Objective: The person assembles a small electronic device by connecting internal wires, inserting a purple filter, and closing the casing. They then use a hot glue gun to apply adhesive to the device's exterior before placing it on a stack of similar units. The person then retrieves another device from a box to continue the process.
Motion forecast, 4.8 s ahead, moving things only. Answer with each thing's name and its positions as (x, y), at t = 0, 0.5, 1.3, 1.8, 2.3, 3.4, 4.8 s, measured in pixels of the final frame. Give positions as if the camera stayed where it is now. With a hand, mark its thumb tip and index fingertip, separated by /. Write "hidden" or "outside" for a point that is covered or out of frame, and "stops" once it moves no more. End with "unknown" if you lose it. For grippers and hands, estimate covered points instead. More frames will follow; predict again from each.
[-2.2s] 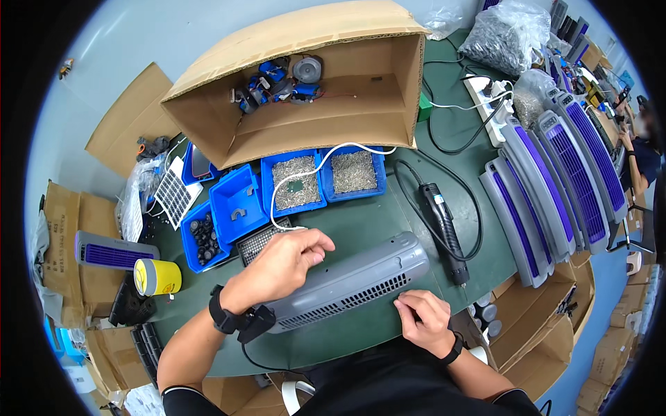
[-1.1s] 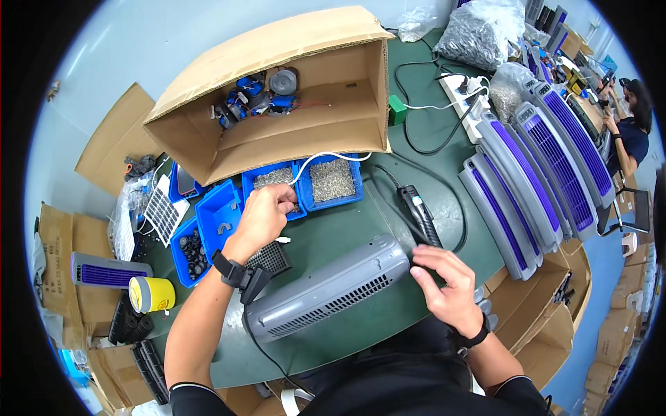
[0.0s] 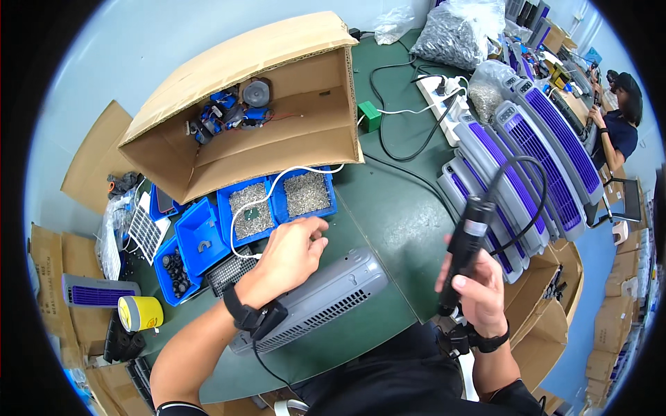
gray and purple tower fan body: (314, 302) (314, 302) (314, 302) (314, 302) (317, 302) (318, 308) (327, 291)
black corded electric screwdriver: (465, 253) (476, 269) (475, 273) (473, 275) (474, 275) (454, 343) (408, 294)
left hand: (323, 240)/(322, 228) (319, 247)/(318, 219) (322, 253)/(324, 240) (330, 251)/(329, 253) (343, 257)/(351, 241) (326, 285)/(328, 253) (298, 332)/(272, 291)
right hand: (456, 281)/(447, 243) (456, 298)/(455, 262) (452, 304)/(450, 268) (452, 303)/(451, 268) (451, 305)/(451, 270) (390, 329)/(409, 270) (354, 283)/(376, 267)

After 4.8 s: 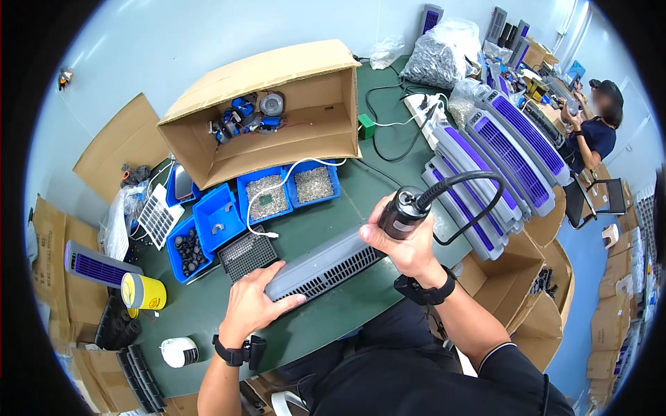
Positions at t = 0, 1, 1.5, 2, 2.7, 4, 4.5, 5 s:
gray and purple tower fan body: (331, 266) (339, 256) (348, 248) (344, 257) (338, 256) (359, 243) (365, 233) (358, 244)
black corded electric screwdriver: (402, 215) (426, 220) (397, 241) (362, 225) (364, 240) (340, 291) (331, 276) (332, 290)
left hand: (304, 300)/(281, 265) (319, 292)/(292, 258) (330, 284)/(302, 256) (333, 285)/(304, 255) (331, 283)/(307, 255) (305, 270)/(299, 262) stops
right hand: (359, 234)/(376, 222) (380, 243)/(389, 223) (350, 260)/(361, 241) (319, 238)/(335, 237) (319, 263)/(336, 250) (293, 304)/(301, 286) (289, 312)/(298, 288) (288, 316)/(297, 293)

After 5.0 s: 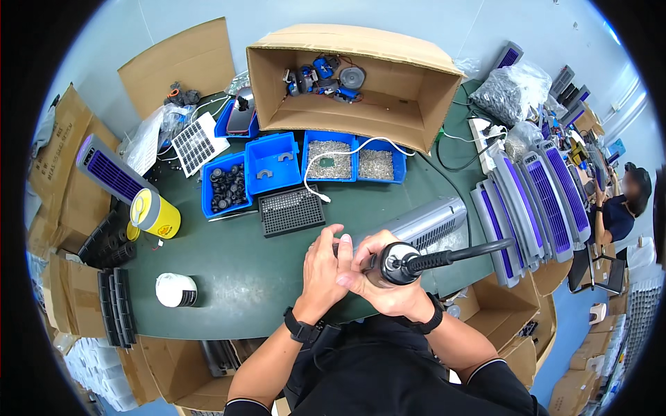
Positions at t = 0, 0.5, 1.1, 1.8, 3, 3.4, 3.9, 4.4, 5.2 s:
gray and purple tower fan body: (409, 232) (359, 263) (401, 250) (402, 248) (356, 271) (356, 270) (356, 271) (354, 272) (357, 278)
black corded electric screwdriver: (391, 265) (420, 251) (347, 204) (335, 215) (388, 219) (388, 217) (460, 193) (443, 205) (461, 205)
left hand: (348, 241)/(339, 229) (336, 243)/(331, 229) (318, 250)/(312, 232) (314, 249)/(315, 235) (298, 260)/(286, 243) (297, 259)/(286, 244) (277, 265)/(268, 248) (277, 265)/(266, 249) (308, 306)/(269, 259)
right hand: (335, 281)/(356, 258) (347, 276)/(368, 236) (301, 232)/(317, 209) (290, 241)/(309, 221) (335, 245)/(358, 215) (335, 244)/(355, 215) (424, 195)/(435, 182) (401, 210)/(422, 197) (451, 187)/(458, 184)

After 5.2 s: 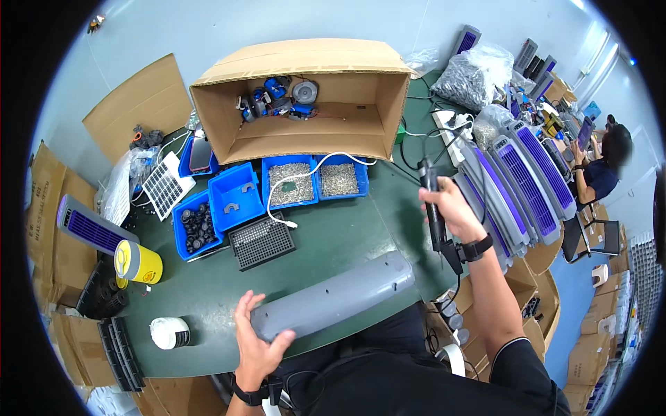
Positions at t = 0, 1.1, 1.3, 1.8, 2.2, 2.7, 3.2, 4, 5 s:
gray and purple tower fan body: (335, 298) (338, 290) (340, 288) (339, 288) (401, 295) (517, 303) (450, 292) hidden hidden
left hand: (292, 332)/(247, 292) (242, 299)/(267, 296) (244, 293)/(271, 298) (242, 294)/(272, 300) (281, 295)/(311, 283) (375, 326)/(378, 307) (300, 328)/(295, 314) (301, 335)/(292, 323) outside
right hand: (419, 189)/(426, 184) (400, 275)/(393, 238) (398, 278)/(396, 239) (398, 274)/(394, 237) (489, 269)/(472, 240) (531, 305)/(544, 293) (447, 295)/(459, 285) (440, 300)/(450, 290) (429, 353)/(407, 326)

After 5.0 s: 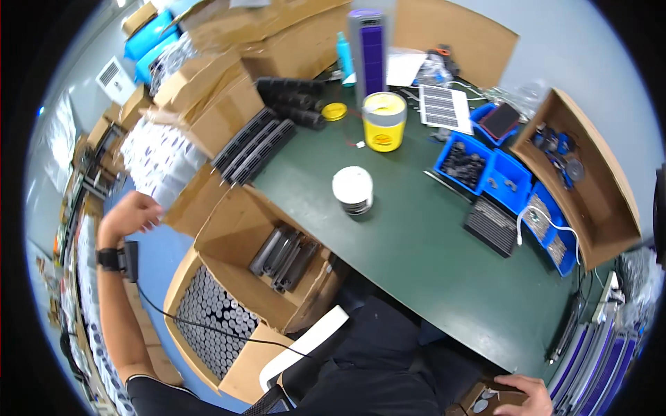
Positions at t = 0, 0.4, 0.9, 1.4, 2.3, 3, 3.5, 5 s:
open cardboard box of housing halves: (265, 255) (262, 248) (280, 254) (279, 263) (256, 241) (309, 261) stops
left hand: (160, 209)/(157, 219) (327, 302)/(322, 297) (338, 308)/(338, 307) (307, 301)/(310, 288) (340, 275)/(335, 280) (313, 266)/(316, 264) (329, 282)/(326, 277) (259, 262)/(250, 275)
right hand: (494, 411)/(501, 380) (425, 332)/(433, 277) (435, 337)/(438, 281) (435, 336)/(437, 279) (437, 328)/(434, 273) (439, 338)/(436, 283) (448, 358)/(438, 295) (380, 348)/(395, 285)

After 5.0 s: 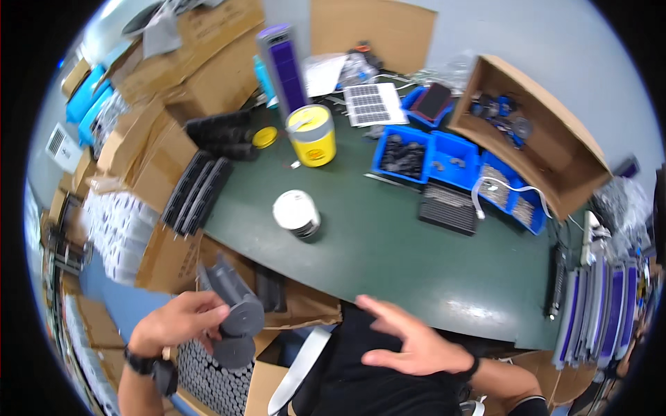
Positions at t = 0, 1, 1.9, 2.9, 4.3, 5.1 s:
gray fan housing half: (233, 294) (465, 246) (464, 258) (470, 241) (467, 246) (467, 246)
gray fan housing half: (227, 341) (446, 283) (453, 306) (459, 294) (448, 295) (445, 298)
black cylindrical fan rotor: (184, 187) (184, 187) (184, 187) (184, 187) (187, 182) (288, 181)
left hand: (227, 309)/(224, 323) (530, 291)/(512, 270) (441, 292)/(444, 262) (462, 277)/(459, 257) (187, 210)/(172, 193) (257, 219)/(246, 185)
right hand: (366, 362)/(363, 297) (511, 302)/(526, 271) (492, 339)/(519, 286) (509, 309)/(524, 269) (511, 304)/(522, 272) (507, 310)/(520, 278)

